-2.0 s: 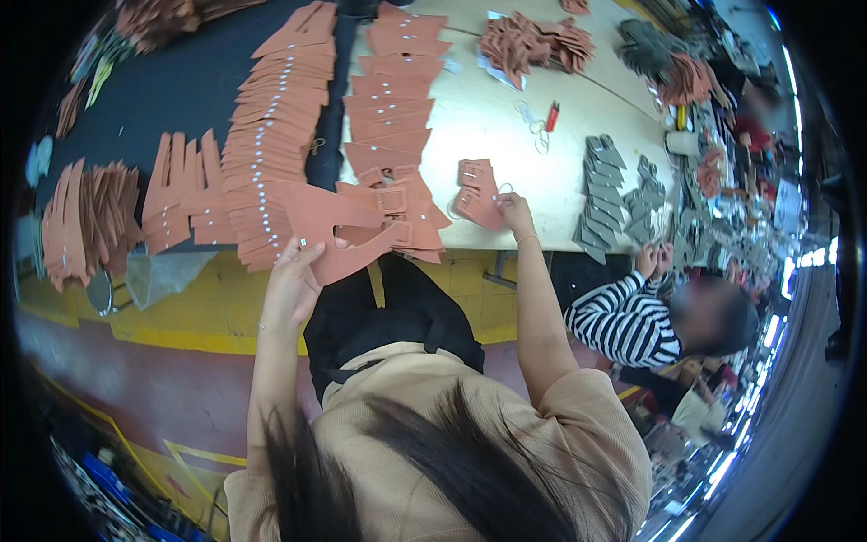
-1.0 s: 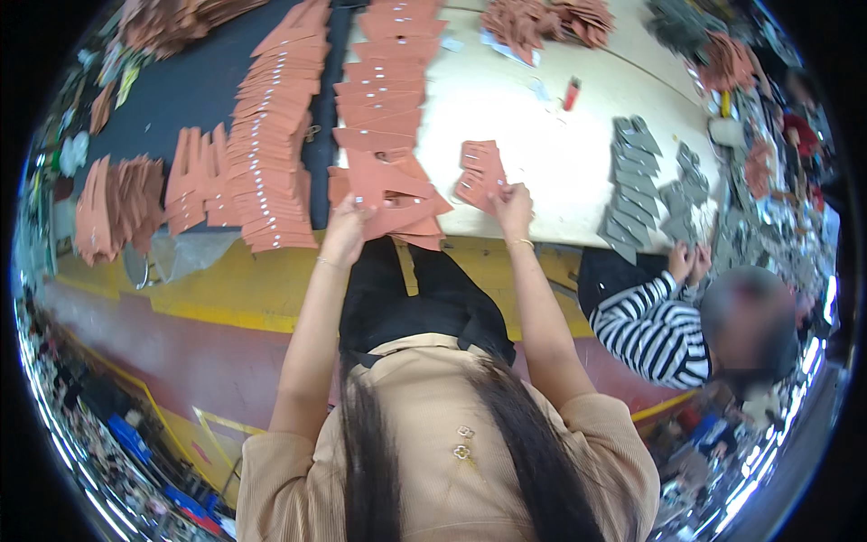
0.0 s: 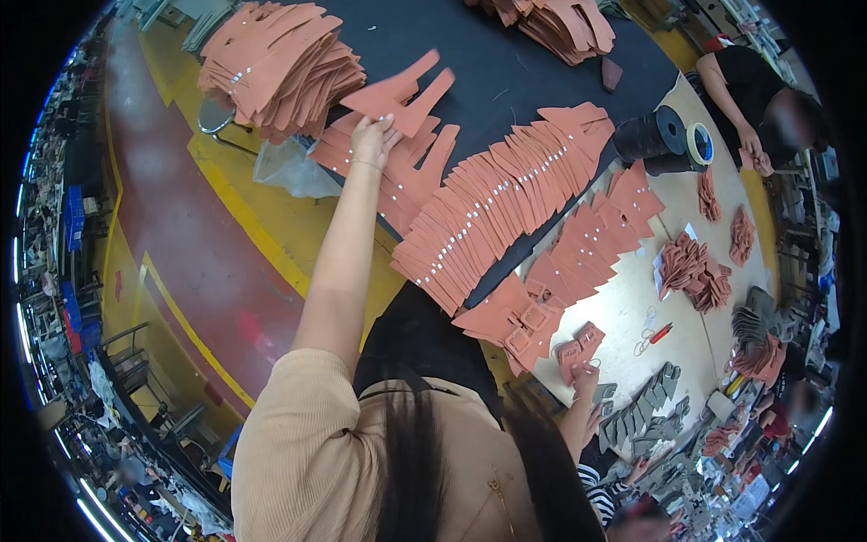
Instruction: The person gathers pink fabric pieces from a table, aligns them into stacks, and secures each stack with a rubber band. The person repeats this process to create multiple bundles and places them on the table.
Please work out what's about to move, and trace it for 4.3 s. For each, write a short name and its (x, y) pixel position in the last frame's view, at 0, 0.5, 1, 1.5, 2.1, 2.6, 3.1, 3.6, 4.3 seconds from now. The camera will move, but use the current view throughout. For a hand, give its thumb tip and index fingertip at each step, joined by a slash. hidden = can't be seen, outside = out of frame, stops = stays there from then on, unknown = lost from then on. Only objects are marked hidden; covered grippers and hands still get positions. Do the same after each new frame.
pink forked fabric piece: (396, 100) (383, 116) (373, 127) (383, 119) stops
small pink buckled pieces: (580, 351) (579, 355) (578, 353) (578, 345) (603, 352) (576, 339) (582, 340) (581, 339) (590, 347)
left hand: (391, 115)/(387, 109) (378, 127)/(376, 134) (372, 141)/(360, 160) (486, 308)/(468, 311) (471, 335)/(454, 335) (477, 347)/(471, 332) (472, 350)/(471, 331) (471, 351)/(469, 332) (479, 352)/(477, 333)
right hand: (573, 363)/(584, 364) (573, 368)/(584, 369) (573, 366)/(582, 369) (577, 359)/(583, 364) (611, 365)/(614, 371) (579, 355)/(584, 354) (588, 354)/(591, 353) (578, 351)/(583, 358) (598, 356)/(598, 362)

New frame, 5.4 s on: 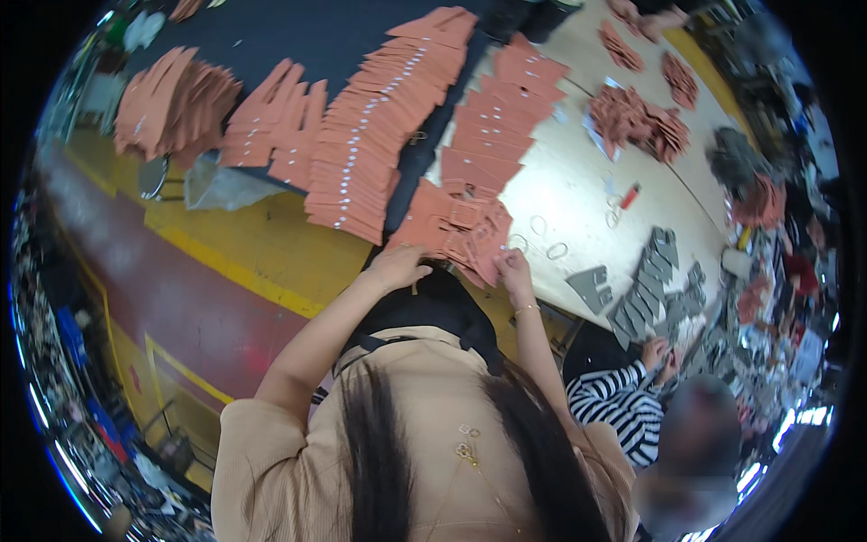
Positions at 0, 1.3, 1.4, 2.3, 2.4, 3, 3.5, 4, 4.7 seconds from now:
small pink buckled pieces: (480, 237) (478, 231) (476, 229) (485, 226) (480, 224) (474, 234) (471, 224) stops
left hand: (427, 272)/(424, 253) (410, 258)/(402, 243) (416, 261)/(412, 234) (428, 225)/(425, 212) (421, 223)/(418, 215) (443, 270)/(460, 229) (437, 263)/(447, 223) (441, 264)/(451, 220) (458, 256)/(479, 224)
right hand: (494, 257)/(501, 259) (482, 245)/(489, 244) (480, 248)/(488, 247) (494, 233)/(497, 221) (493, 232)/(496, 223) (479, 248)/(478, 248) (456, 239)/(476, 223) (464, 231)/(486, 219) (550, 241)/(550, 238)

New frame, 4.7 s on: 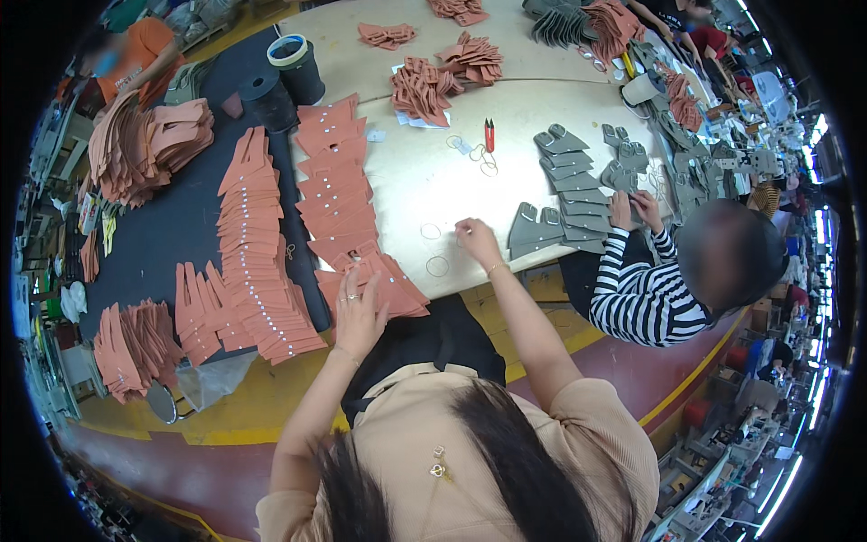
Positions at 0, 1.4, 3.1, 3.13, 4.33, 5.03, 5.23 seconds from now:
bunch of yellow rubber bands: (484, 161) (476, 157) (448, 234) (448, 233) (344, 256) (307, 319) (316, 278)
left hand: (384, 310)/(376, 275) (424, 240)/(420, 234) (460, 254)/(457, 247) (461, 252)/(457, 246) (334, 259)/(329, 248) (306, 313)/(303, 309) (321, 275)/(320, 272)
right hand: (458, 231)/(459, 228) (479, 153)/(479, 150) (494, 129)/(494, 128) (492, 131)/(493, 129) (356, 230)/(349, 222) (309, 272)/(312, 267) (325, 270)/(330, 267)

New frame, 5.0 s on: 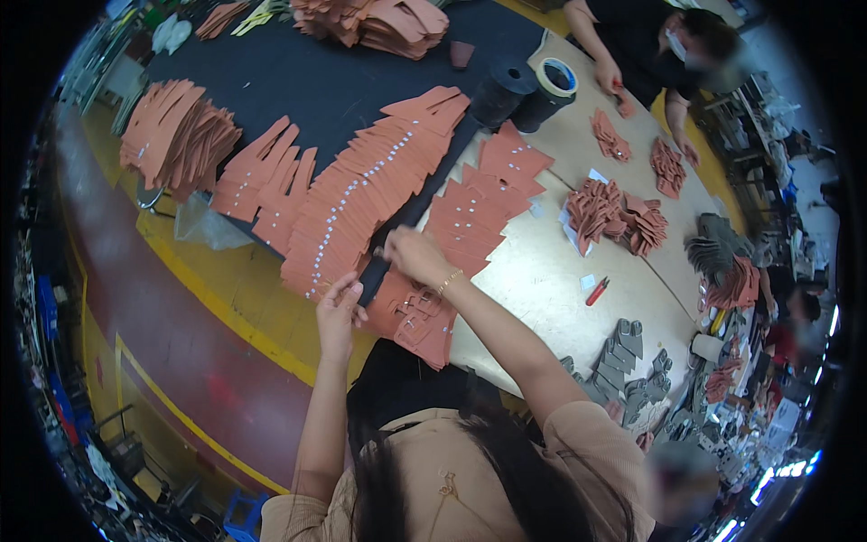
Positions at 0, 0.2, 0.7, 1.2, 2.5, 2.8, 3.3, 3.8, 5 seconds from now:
bunch of yellow rubber bands: (352, 287) (396, 270) (462, 226) (482, 222) (506, 69) stops
white paper scraps: (588, 282) (588, 282) (588, 282) (588, 282) (588, 282) (588, 282) (582, 275) (586, 250) (555, 276)
left hand: (360, 288)/(358, 278) (405, 277)/(403, 269) (453, 224)/(452, 220) (470, 203)/(479, 202) (496, 83)/(511, 74) (495, 92)/(518, 74) (520, 206)/(530, 200) (526, 213)/(524, 214) (529, 259)/(529, 252)
right hand: (388, 253)/(394, 250) (411, 275)/(416, 275) (488, 237)/(490, 240) (498, 230)/(499, 223) (513, 276)/(513, 275) (547, 274)/(547, 272) (573, 279)/(584, 273) (572, 255)/(581, 249) (554, 292)/(551, 289)

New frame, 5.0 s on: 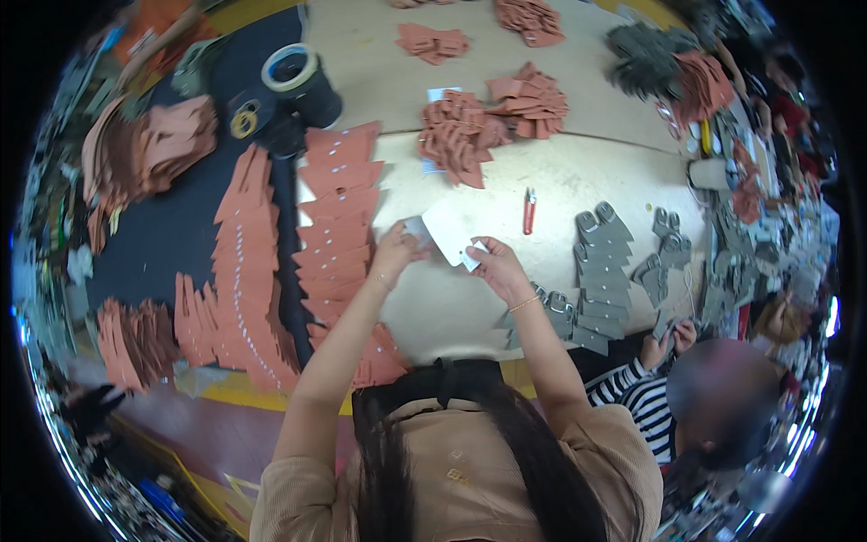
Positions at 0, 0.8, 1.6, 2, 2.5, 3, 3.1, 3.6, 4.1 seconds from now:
white paper scraps: (447, 241) (375, 346) (195, 377) hidden hidden hidden hidden hidden hidden
left hand: (420, 236)/(421, 225) (382, 338)/(386, 324) (198, 373)/(195, 366) (203, 340)/(209, 335) (212, 364)/(212, 365) (223, 385)/(215, 385) (244, 387)/(233, 388) (265, 401)/(251, 399) (254, 378)/(239, 374)
right hand: (469, 249)/(468, 244) (387, 337)/(385, 310) (289, 423)/(288, 413) (301, 423)/(305, 414) (307, 416)/(309, 407) (369, 382)/(366, 370) (395, 369)/(392, 357) (399, 353)/(391, 340) (446, 333)/(447, 320)

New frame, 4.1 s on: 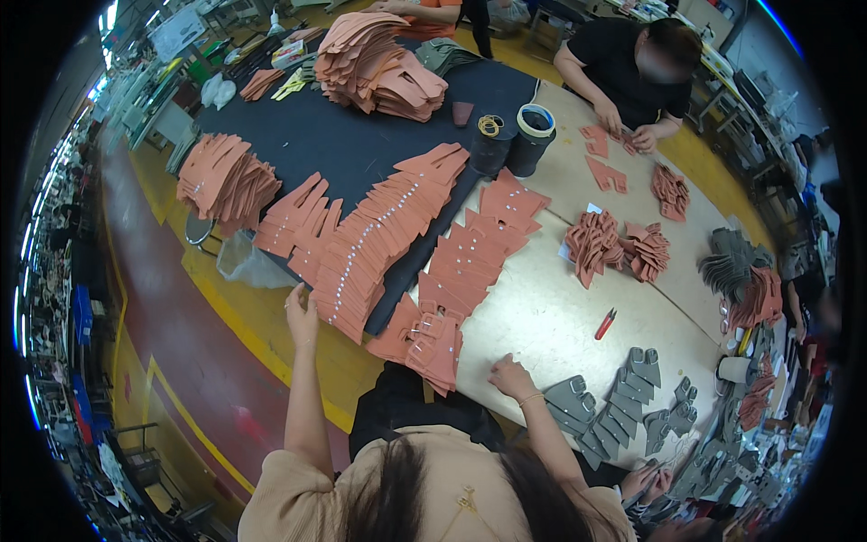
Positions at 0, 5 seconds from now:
left hand: (311, 297)/(300, 283) (313, 135)/(321, 128)

